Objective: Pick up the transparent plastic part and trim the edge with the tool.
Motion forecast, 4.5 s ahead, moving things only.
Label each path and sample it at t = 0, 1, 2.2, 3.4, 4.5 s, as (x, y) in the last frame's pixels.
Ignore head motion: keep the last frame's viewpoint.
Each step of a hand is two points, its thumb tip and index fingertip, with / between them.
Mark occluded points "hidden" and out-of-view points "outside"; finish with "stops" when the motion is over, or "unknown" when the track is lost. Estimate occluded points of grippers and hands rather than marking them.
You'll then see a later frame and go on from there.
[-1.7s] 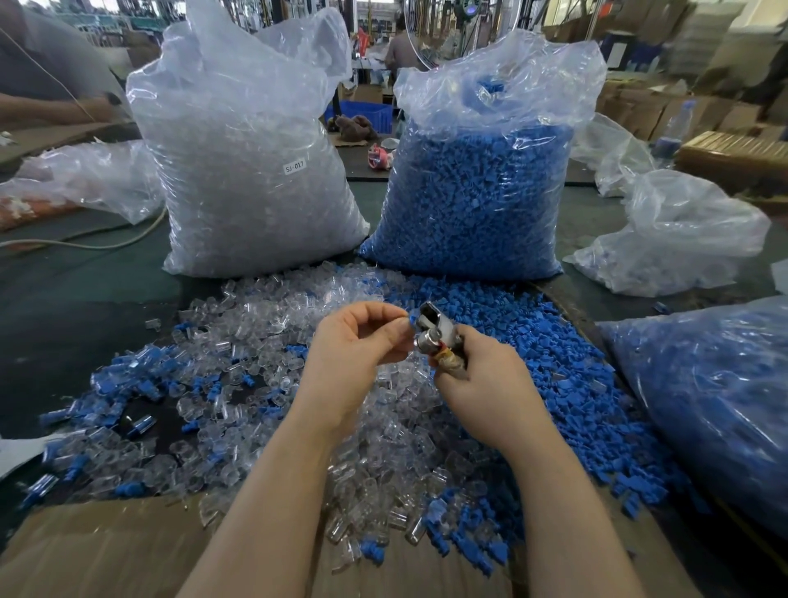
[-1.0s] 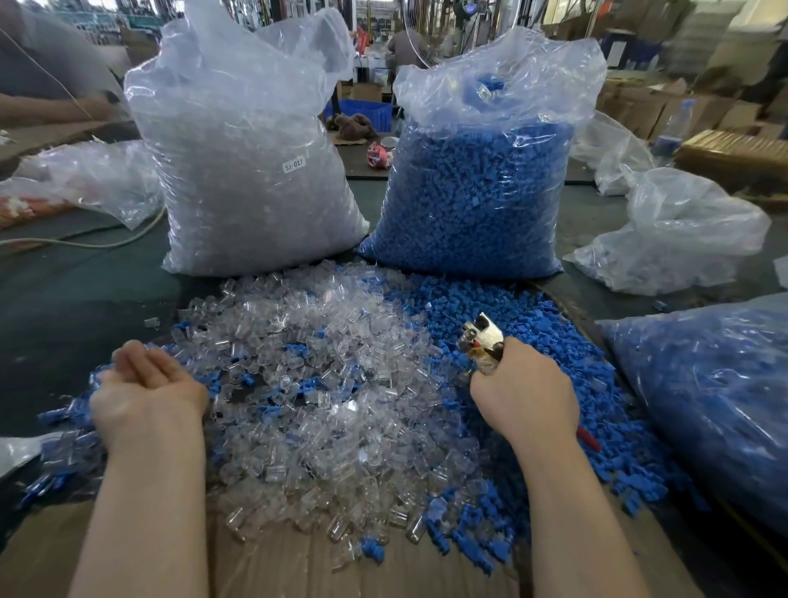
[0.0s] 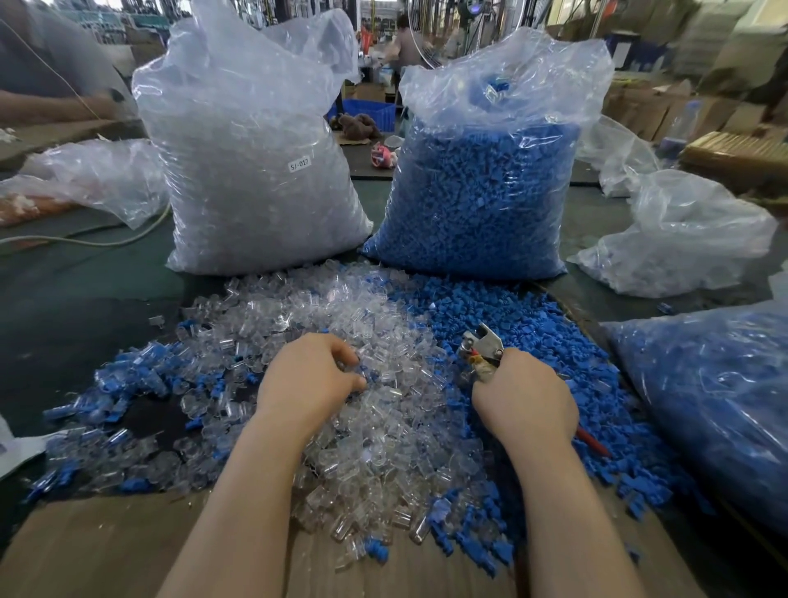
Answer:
metal pliers with taped handle: (481, 355) (502, 312) (476, 312) (452, 337) (449, 338)
small transparent plastic part: hidden (414, 321) (436, 316) (424, 315) (406, 306)
left hand: (367, 374)/(358, 361) (404, 318)/(401, 311) (439, 323)/(431, 317) (420, 318)/(420, 313) (402, 314)/(398, 306)
right hand: (487, 376)/(500, 380) (470, 315)/(471, 316) (443, 317)/(450, 324) (432, 357)/(433, 351) (437, 362)/(439, 358)

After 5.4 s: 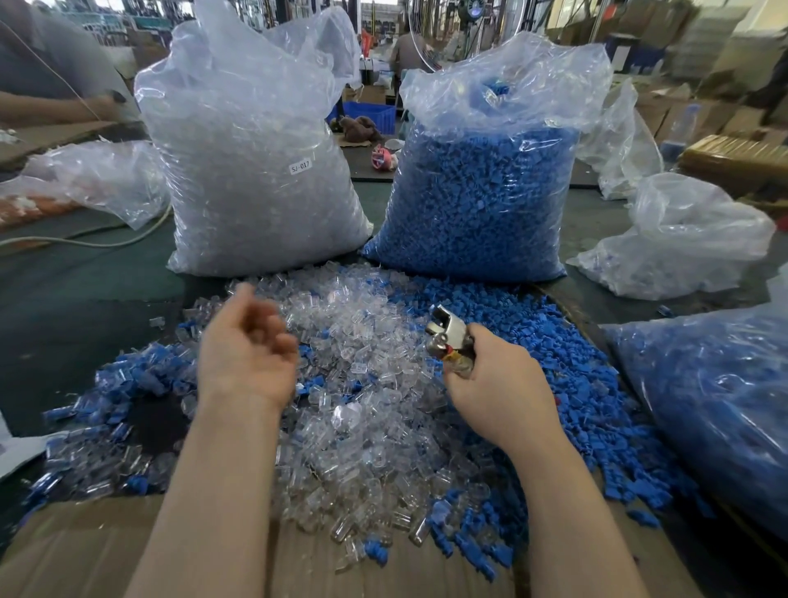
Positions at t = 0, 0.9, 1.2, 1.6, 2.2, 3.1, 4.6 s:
metal pliers with taped handle: (452, 344) (477, 317) (513, 335) (474, 315) (463, 329) (449, 328) (467, 300)
left hand: (246, 289)/(255, 303) (378, 314)/(361, 310) (384, 356)/(333, 317) (396, 374)/(350, 316) (404, 396)/(363, 327) (408, 362)/(396, 342) (418, 337)/(422, 320)
right hand: (445, 361)/(461, 364) (488, 361)/(508, 339) (513, 387)/(551, 369) (469, 371)/(456, 354) (467, 381)/(461, 367) (448, 368)/(458, 353) (423, 347)/(445, 339)

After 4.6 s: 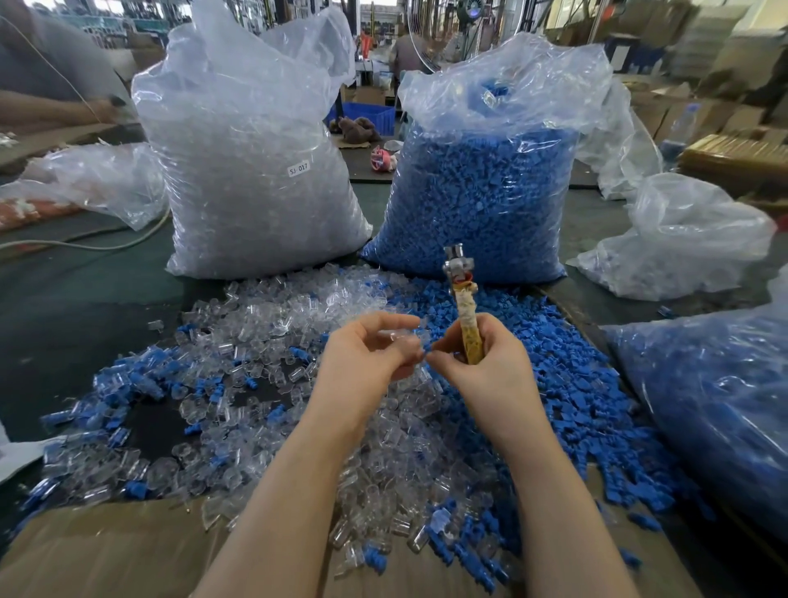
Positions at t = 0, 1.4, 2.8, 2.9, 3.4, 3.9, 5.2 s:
metal pliers with taped handle: (465, 302) (469, 294) (479, 289) (474, 301) (438, 341) (434, 345) (423, 343)
small transparent plastic part: (412, 337) (414, 333) (420, 328) (415, 326) (399, 316) (395, 315) (380, 311)
left hand: (416, 339)/(420, 322) (414, 330)/(401, 316) (419, 333)/(415, 327) (411, 329)/(407, 323) (396, 321)/(396, 314) (394, 321)/(397, 315) (373, 317)/(377, 313)
right hand: (422, 349)/(443, 341) (431, 340)/(447, 329) (442, 332)/(450, 326) (444, 349)/(448, 336) (441, 403)/(432, 375) (445, 407)/(431, 380) (435, 395)/(425, 378)

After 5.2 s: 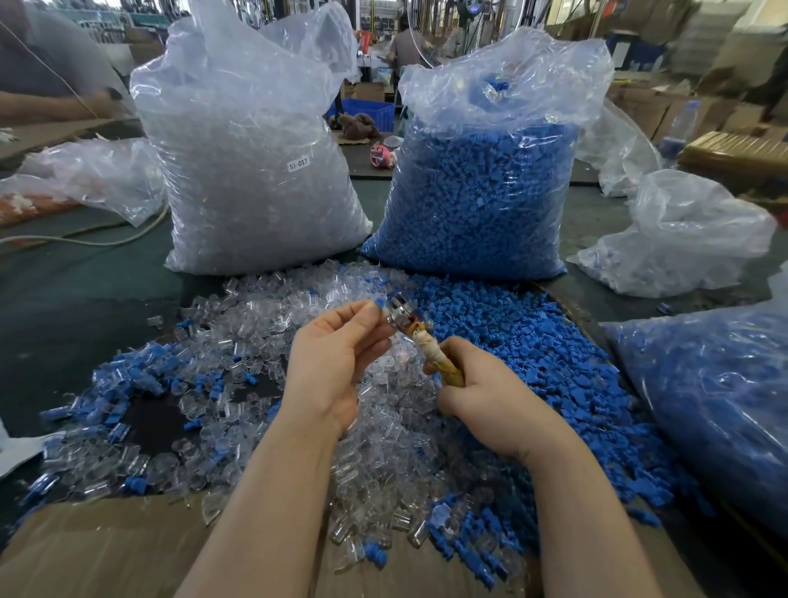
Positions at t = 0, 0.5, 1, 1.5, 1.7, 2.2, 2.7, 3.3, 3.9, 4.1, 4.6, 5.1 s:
metal pliers with taped handle: (424, 339) (472, 330) (454, 351) (459, 345) (460, 328) (464, 305) (471, 297) (471, 289) (467, 288) (464, 290) (470, 293) (440, 330)
small transparent plastic part: hidden hidden hidden hidden (389, 367) (396, 323) (405, 330) (425, 327) (433, 324) (432, 324) (421, 318) (399, 303)
right hand: (436, 390)/(425, 374) (480, 353)/(480, 349) (448, 387)/(470, 385) (459, 371)/(476, 378) (447, 364)/(463, 365) (439, 344)/(444, 339) (439, 334)/(443, 333) (439, 324)/(446, 325) (438, 320)/(445, 325) (439, 326)/(438, 325) (440, 337)/(435, 331) (434, 386)/(437, 369)

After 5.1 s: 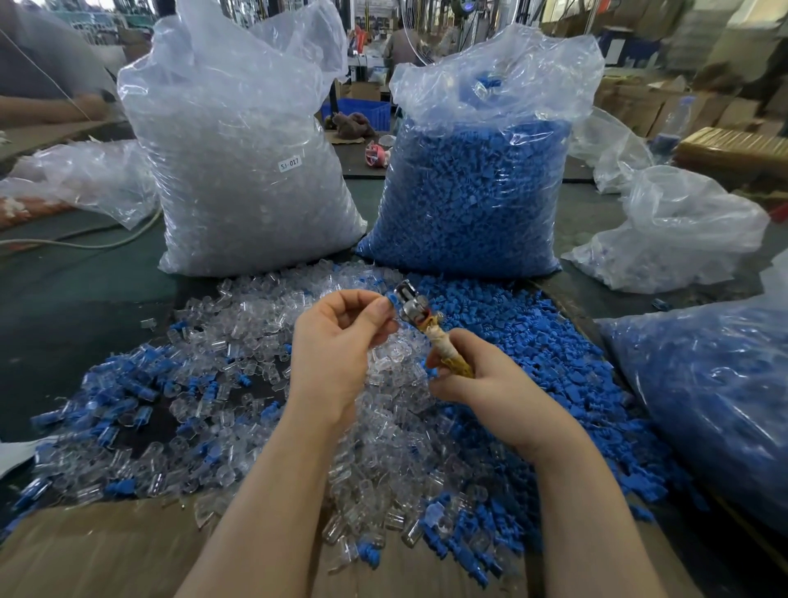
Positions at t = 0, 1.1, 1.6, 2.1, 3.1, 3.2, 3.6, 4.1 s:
metal pliers with taped handle: (432, 329) (420, 333) (461, 336) (449, 349) (463, 315) (469, 309) (476, 297) (470, 287)
small transparent plastic part: hidden hidden hidden hidden (347, 349) (361, 333) (395, 324) (403, 317)
right hand: (427, 386)/(429, 368) (428, 386)/(430, 379) (471, 363)/(472, 356) (464, 377)/(473, 369) (450, 347)/(453, 339) (447, 338)/(453, 334) (446, 327)/(449, 328) (433, 318)/(438, 316)

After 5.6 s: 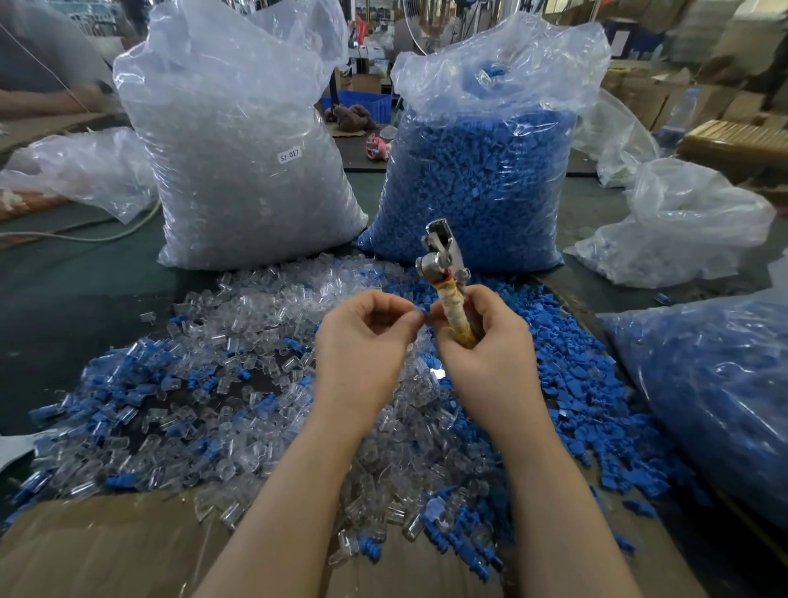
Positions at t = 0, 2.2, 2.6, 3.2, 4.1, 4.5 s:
metal pliers with taped handle: (449, 285) (469, 335) (451, 344) (458, 337) (484, 302) (486, 296)
right hand: (433, 328)/(431, 315) (478, 365)/(486, 372) (464, 371)/(471, 371) (463, 359)/(479, 362) (459, 330)/(462, 334) (458, 321)/(462, 331)

